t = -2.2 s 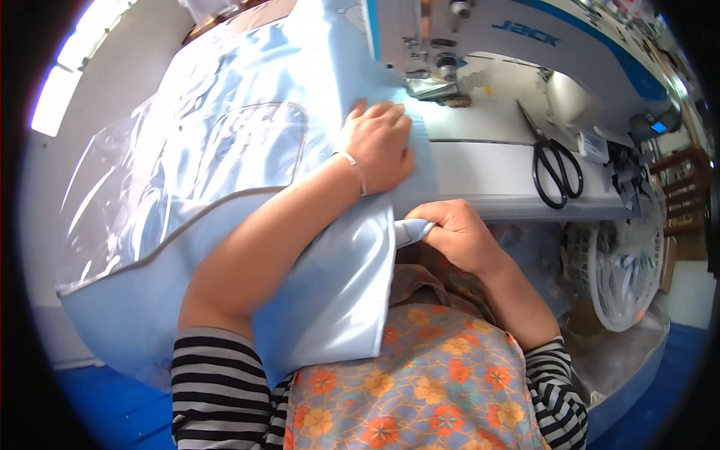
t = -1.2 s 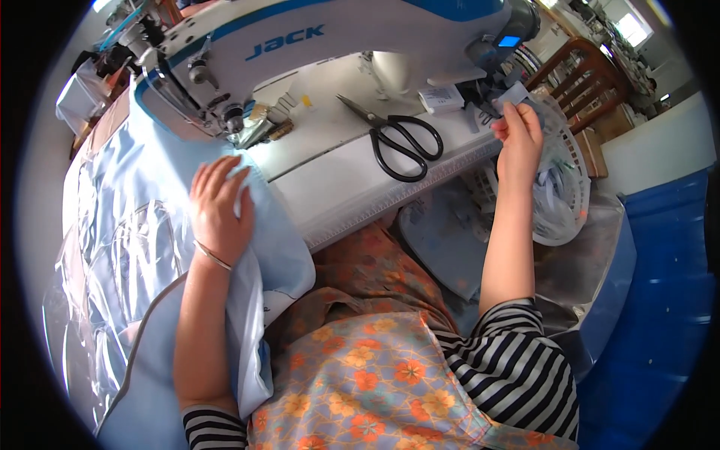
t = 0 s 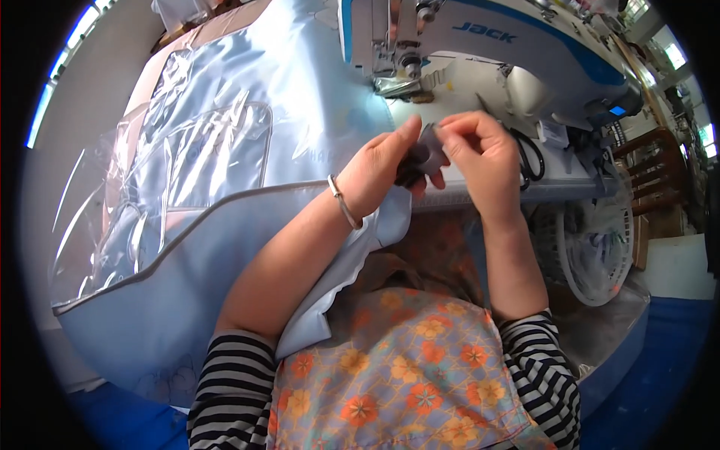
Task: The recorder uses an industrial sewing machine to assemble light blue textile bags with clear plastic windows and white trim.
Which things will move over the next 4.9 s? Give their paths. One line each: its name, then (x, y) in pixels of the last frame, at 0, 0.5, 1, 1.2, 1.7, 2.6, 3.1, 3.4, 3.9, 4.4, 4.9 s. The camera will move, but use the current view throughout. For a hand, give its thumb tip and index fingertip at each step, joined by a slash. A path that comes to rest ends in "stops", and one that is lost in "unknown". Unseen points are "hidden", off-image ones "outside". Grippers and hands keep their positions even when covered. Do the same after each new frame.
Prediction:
light blue textile bag with clear plastic window: (231, 174) (231, 174) (233, 181) (239, 176) (254, 158) (244, 188) (238, 212) (238, 211) (185, 175) (231, 135) (242, 202)
gray strap with black buckle: (420, 157) (413, 112) (383, 106) (372, 105) (347, 102) (361, 79) stops
left hand: (419, 122)/(442, 161) (395, 119)/(404, 110) (375, 116)/(380, 110) (378, 121)/(380, 115) (379, 126)/(380, 105) (316, 274)/(318, 231) (281, 358)/(264, 329) (246, 351)/(240, 332) (112, 174)/(90, 141) (241, 95)/(232, 76) (240, 153)/(246, 124)
right hand: (442, 136)/(443, 135) (441, 109)/(438, 102) (395, 106)/(388, 101) (396, 108)/(390, 103) (402, 122)/(387, 110) (400, 207)/(383, 186) (388, 184)/(377, 171) (390, 194)/(373, 174) (297, 204)/(270, 184) (278, 241)/(265, 232) (392, 278)/(372, 275)

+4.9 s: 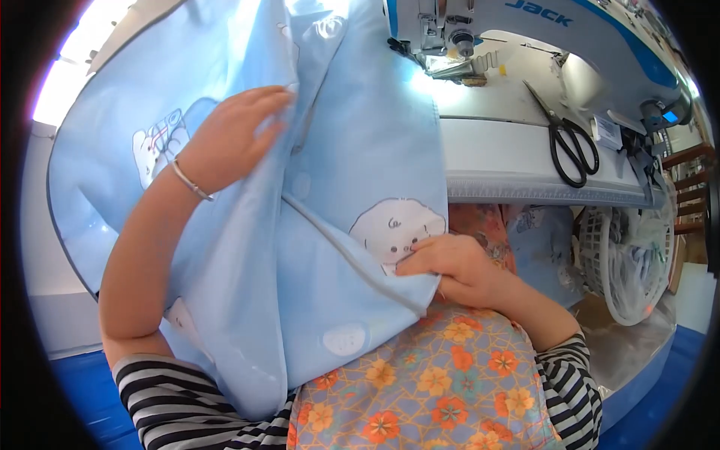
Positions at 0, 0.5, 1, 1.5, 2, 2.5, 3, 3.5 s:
light blue textile bag with clear plastic window: (270, 186) (272, 182) (279, 177) (285, 174) (297, 168) (298, 186) (305, 174) (309, 170)
left hand: (268, 136)/(275, 105) (392, 172)/(407, 136) (409, 130)/(392, 137) (396, 104)/(393, 105) (406, 129)/(408, 123) (397, 101)/(403, 96) (412, 118)/(414, 92) (392, 119)/(404, 93)
right hand: (424, 277)/(403, 273) (429, 213)/(410, 206) (445, 133)/(420, 126) (431, 125)/(413, 109) (446, 144)/(429, 127) (441, 111)/(422, 98) (451, 113)/(431, 100) (450, 125)/(429, 110)

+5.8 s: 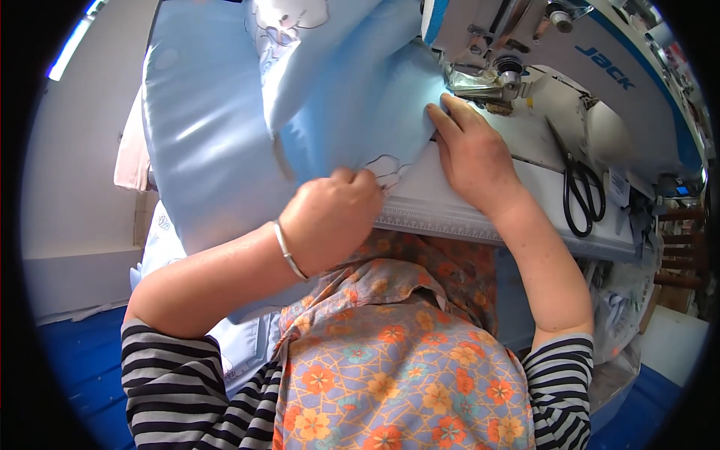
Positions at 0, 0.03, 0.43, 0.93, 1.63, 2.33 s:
light blue textile bag with clear plastic window: (281, 129) (281, 129) (301, 157) (299, 142) (265, 175) (281, 155)
left hand: (353, 210)/(358, 200) (361, 212)/(365, 203) (400, 78)/(406, 42) (280, 57)/(272, 57) (185, 187)/(186, 159) (414, 130)/(435, 108)
right hand: (446, 133)/(435, 108) (446, 133)/(435, 108) (456, 145)/(442, 117) (343, 249)/(329, 222) (406, 279)/(392, 266) (394, 257)/(385, 236)

